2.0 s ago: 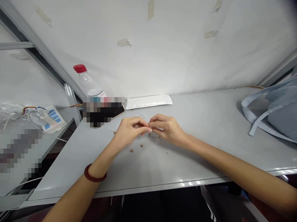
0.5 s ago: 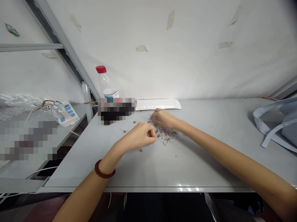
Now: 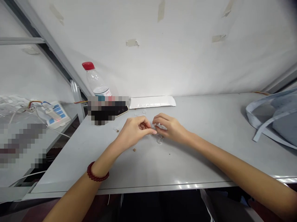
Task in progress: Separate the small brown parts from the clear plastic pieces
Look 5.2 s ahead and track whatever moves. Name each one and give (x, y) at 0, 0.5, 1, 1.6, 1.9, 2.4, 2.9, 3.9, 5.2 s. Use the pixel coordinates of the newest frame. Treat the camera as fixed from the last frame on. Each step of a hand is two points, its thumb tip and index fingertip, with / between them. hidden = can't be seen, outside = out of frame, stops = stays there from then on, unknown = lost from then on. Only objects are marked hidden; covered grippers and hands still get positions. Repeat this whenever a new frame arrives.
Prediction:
small clear plastic piece with brown part: hidden hidden hidden hidden hidden hidden (165, 114) (157, 126) (158, 123)
left hand: (157, 131)/(150, 130) (158, 130)/(150, 129) (159, 124)/(157, 135) (142, 149)/(140, 144) (136, 150)/(138, 152) (144, 137)/(148, 141) (151, 129)/(149, 129) (157, 123)/(155, 122) (154, 125)/(158, 125)
right hand: (156, 127)/(154, 127) (155, 130)/(151, 129) (157, 127)/(150, 128) (155, 124)/(154, 125) (148, 115)/(143, 114) (148, 112)/(144, 110) (167, 115)/(166, 115) (157, 127)/(151, 129) (158, 125)/(154, 132)

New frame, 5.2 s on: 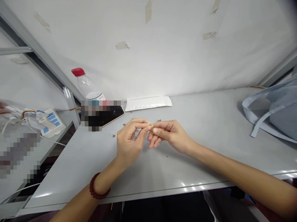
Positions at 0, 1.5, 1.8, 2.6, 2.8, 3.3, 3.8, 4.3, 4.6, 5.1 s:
left hand: (148, 128)/(151, 129) (128, 136)/(130, 140) (124, 124)/(124, 126) (133, 118)/(132, 119) (131, 117)/(130, 117) (131, 117)/(128, 119) (133, 115)/(128, 118) (118, 121)/(122, 120) (123, 125)/(127, 122) (123, 124)/(128, 125)
right hand: (151, 129)/(148, 136) (150, 120)/(147, 121) (138, 120)/(134, 119) (138, 115)/(129, 118) (137, 113)/(128, 116) (140, 114)/(129, 122) (136, 115)/(127, 121) (140, 116)/(132, 117) (145, 118)/(139, 120) (133, 118)/(132, 117)

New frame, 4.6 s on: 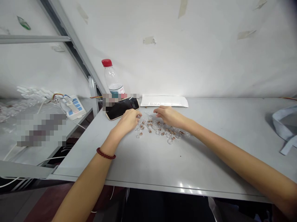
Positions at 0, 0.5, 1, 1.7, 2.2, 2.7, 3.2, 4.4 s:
left hand: (137, 119)/(141, 117) (138, 117)/(142, 119) (147, 112)/(148, 113) (156, 112)/(157, 112) (159, 116)/(158, 110) (159, 119)/(157, 112) (141, 134)/(138, 135) (164, 123)/(162, 121)
right hand: (160, 115)/(154, 116) (148, 114)/(146, 113) (159, 117)/(157, 116) (157, 117)/(156, 120) (159, 112)/(159, 117) (159, 115)/(158, 119) (172, 122)/(171, 121) (165, 131)/(163, 134)

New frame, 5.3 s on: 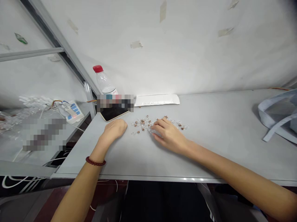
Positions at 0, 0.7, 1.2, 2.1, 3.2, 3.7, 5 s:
small clear plastic piece with brown part: hidden hidden hidden hidden (160, 130) (153, 126) hidden
left hand: (128, 124)/(123, 131) (153, 129)/(150, 141) (132, 127)/(133, 129) (154, 121)/(151, 129) (148, 127)/(148, 130) (153, 127)/(152, 128) (142, 125)/(137, 131)
right hand: (153, 133)/(151, 132) (152, 128)/(152, 136) (157, 126)/(153, 127) (152, 128)/(151, 134) (161, 132)/(161, 132) (155, 126)/(154, 132) (155, 130)/(154, 128)

